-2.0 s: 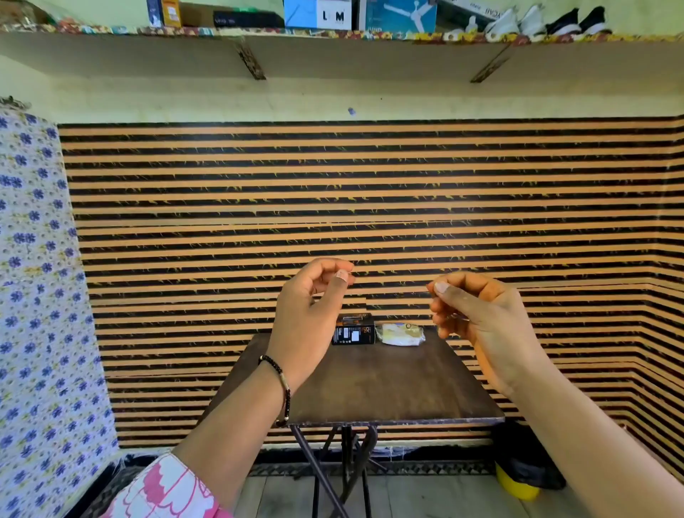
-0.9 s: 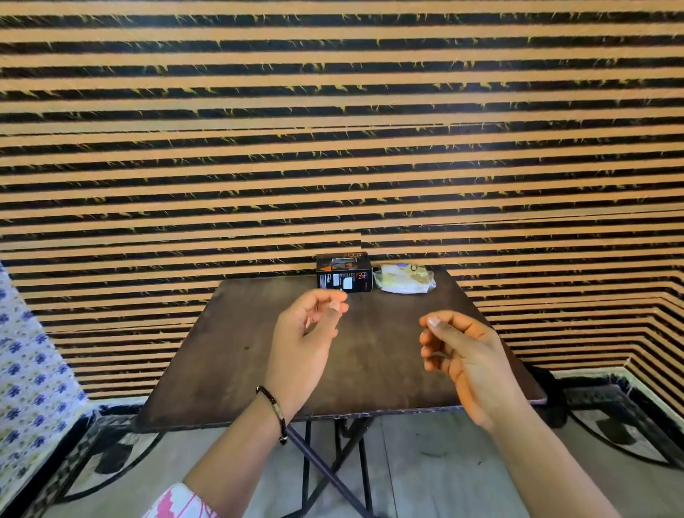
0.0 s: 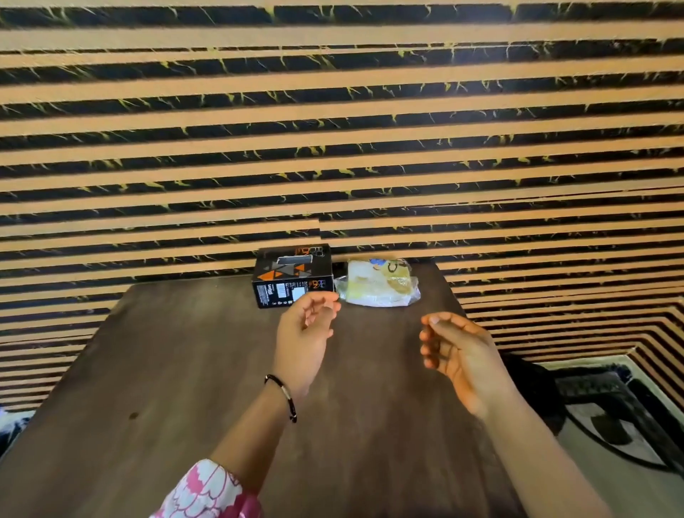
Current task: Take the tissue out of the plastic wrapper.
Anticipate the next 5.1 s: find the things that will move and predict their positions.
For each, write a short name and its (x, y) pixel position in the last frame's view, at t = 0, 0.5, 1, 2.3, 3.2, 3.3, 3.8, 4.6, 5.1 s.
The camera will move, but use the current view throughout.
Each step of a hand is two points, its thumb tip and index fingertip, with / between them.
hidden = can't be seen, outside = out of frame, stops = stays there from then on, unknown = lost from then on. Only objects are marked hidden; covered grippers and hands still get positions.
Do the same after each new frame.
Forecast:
clear plastic wrapper with yellow print: (377, 283) (377, 283) (377, 279) (381, 356) stops
stack of white tissues with orange border: (377, 284) (377, 284) (378, 280) (382, 356) (380, 362) stops
left hand: (329, 304)/(342, 297) (349, 301)/(339, 297) (353, 290)/(340, 288) (355, 384)/(329, 360) (378, 381)/(362, 344) (378, 383)/(361, 346) (378, 384)/(361, 347) (378, 384)/(361, 346) (386, 404)/(360, 351)
right hand: (428, 321)/(421, 323) (424, 296)/(417, 294) (407, 288)/(410, 285) (440, 363)/(435, 351) (380, 361)/(390, 359) (381, 362)/(390, 358) (379, 358)/(380, 357) (381, 360)/(380, 359) (379, 369)/(380, 368)

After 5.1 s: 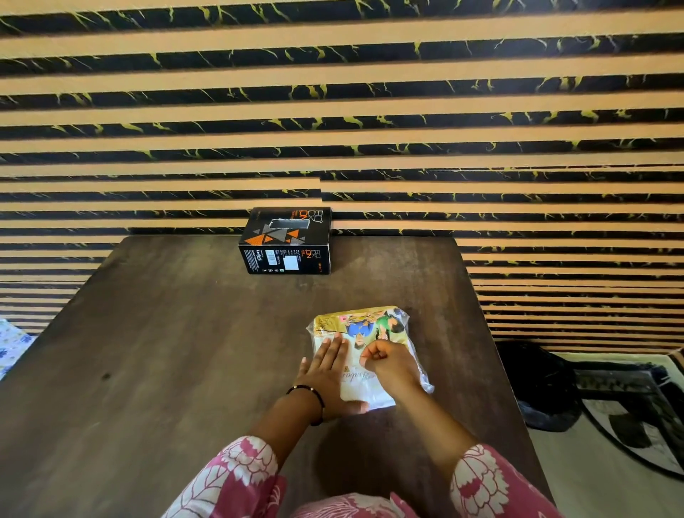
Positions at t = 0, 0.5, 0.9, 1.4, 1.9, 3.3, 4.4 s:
clear plastic wrapper with yellow print: (362, 350) (359, 323) (360, 330) (364, 329) (365, 334) (370, 358) (346, 372)
stack of white tissues with orange border: (359, 357) (359, 325) (358, 328) (362, 329) (366, 335) hidden (400, 378)
left hand: (365, 401)/(345, 337) (363, 374)/(349, 323) (353, 372)/(352, 345) (366, 367)/(373, 367) (380, 354)/(385, 358) (429, 401)/(433, 391) (285, 351)/(289, 357)
right hand: (362, 361)/(362, 362) (375, 368)/(376, 364) (381, 394)/(375, 386) (373, 413)/(362, 385) (379, 392)/(375, 388) unknown

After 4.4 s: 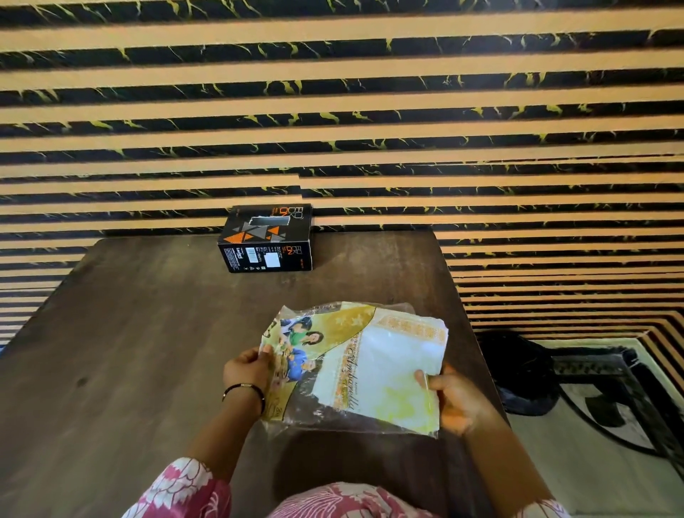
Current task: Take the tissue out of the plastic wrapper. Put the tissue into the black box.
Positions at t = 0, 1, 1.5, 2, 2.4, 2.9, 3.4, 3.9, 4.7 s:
clear plastic wrapper with yellow print: (331, 366) (259, 383) (260, 372) (233, 369) (173, 364) (149, 371) (127, 370) stops
stack of white tissues with orange border: (383, 368) (423, 368) stops
black box with orange triangles: (266, 238) (266, 238) (266, 238) (266, 238) (266, 238) (266, 238) (266, 238) (269, 232) (254, 332)
left hand: (268, 346)/(272, 353) (171, 414)/(188, 415) (173, 408)/(173, 371) (120, 435)/(128, 416) (50, 424)/(63, 386) (132, 351)/(129, 332) (210, 270)/(203, 256) (242, 251)/(225, 234) (189, 369)/(182, 337)
right hand: (409, 380)/(404, 358) (388, 411)/(374, 410) (237, 412)/(253, 376) (171, 419)/(204, 385) (99, 399)/(134, 358) (177, 365)/(217, 335) (278, 266)/(300, 255) (292, 229)/(310, 230) (281, 378)/(309, 345)

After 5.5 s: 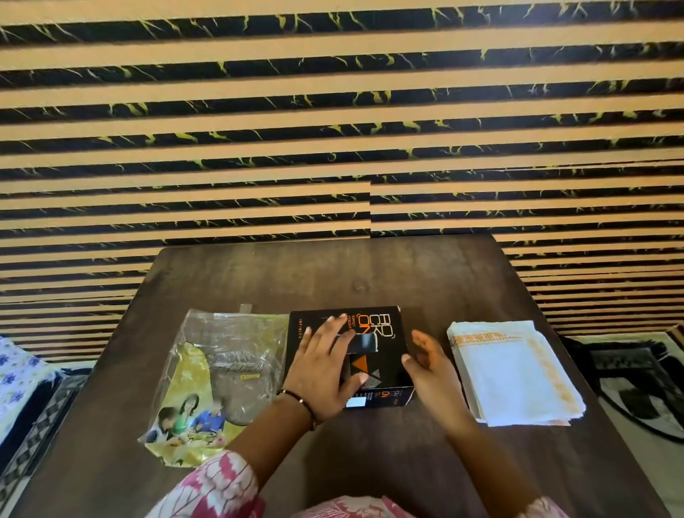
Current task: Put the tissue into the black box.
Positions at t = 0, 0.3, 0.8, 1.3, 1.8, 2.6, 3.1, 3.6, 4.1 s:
black box with orange triangles: (348, 357) (349, 356) (347, 357) (330, 369) (321, 363) (319, 363) (320, 360) stops
left hand: (365, 371)/(353, 326) (383, 364)/(365, 319) (384, 362)/(368, 316) (362, 381)/(356, 333) (351, 374)/(347, 327) (373, 413)/(356, 331) (360, 404)/(357, 333) (367, 399)/(357, 329) (403, 381)/(379, 320)
right hand: (403, 354)/(409, 327) (394, 314)/(389, 298) (414, 328)/(418, 311) (419, 383)/(438, 340) (401, 365)/(391, 345) (394, 410)/(386, 415) (381, 315)/(381, 310) (373, 314)/(365, 316) (466, 368)/(491, 348)

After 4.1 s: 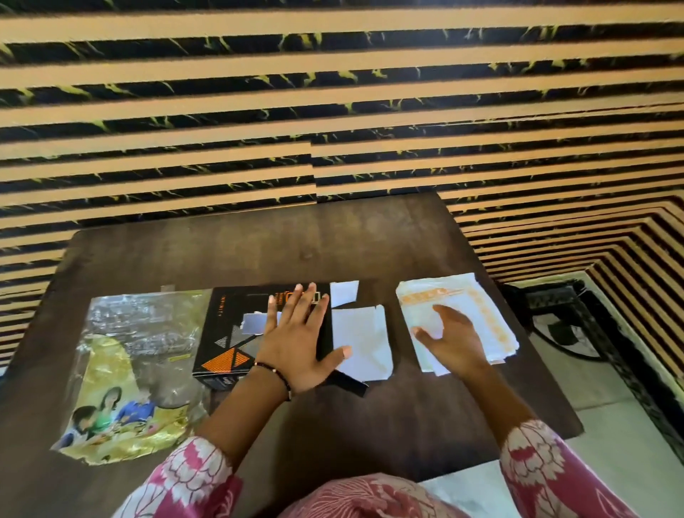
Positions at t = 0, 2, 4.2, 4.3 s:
stack of white tissues with orange border: (457, 321) (390, 317) hidden (379, 323)
left hand: (349, 346)/(326, 287) (329, 283)/(365, 292) (337, 339)/(318, 296) (330, 334)/(321, 293)
right hand: (413, 325)/(437, 303) (427, 304)/(410, 304) unknown

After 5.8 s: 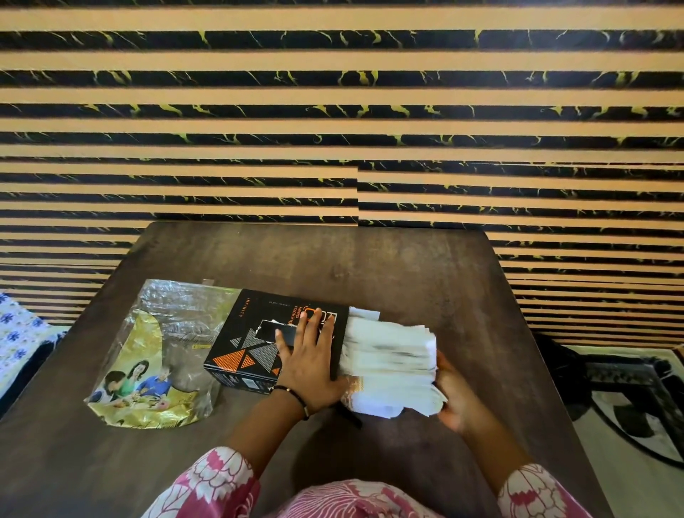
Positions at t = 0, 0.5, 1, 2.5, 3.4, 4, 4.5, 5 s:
stack of white tissues with orange border: (390, 366) (390, 361) (383, 366) (292, 338) (279, 334) stops
black box with orange triangles: (278, 342) (277, 342) (278, 342) (263, 345) (266, 343) (275, 343) (274, 344) (268, 343)
left hand: (350, 370)/(331, 310) (352, 373)/(334, 313) (346, 371)/(338, 318) (350, 365)/(337, 321) (345, 380)/(338, 322) (344, 376)/(358, 322) (345, 365)/(359, 326) (349, 348)/(352, 314)
right hand: (412, 366)/(403, 351) (409, 348)/(404, 345) (404, 367)/(401, 354) (346, 365)/(328, 368) (378, 353)/(368, 322) (367, 381)/(359, 347) (394, 375)/(401, 359) (349, 372)/(364, 334)

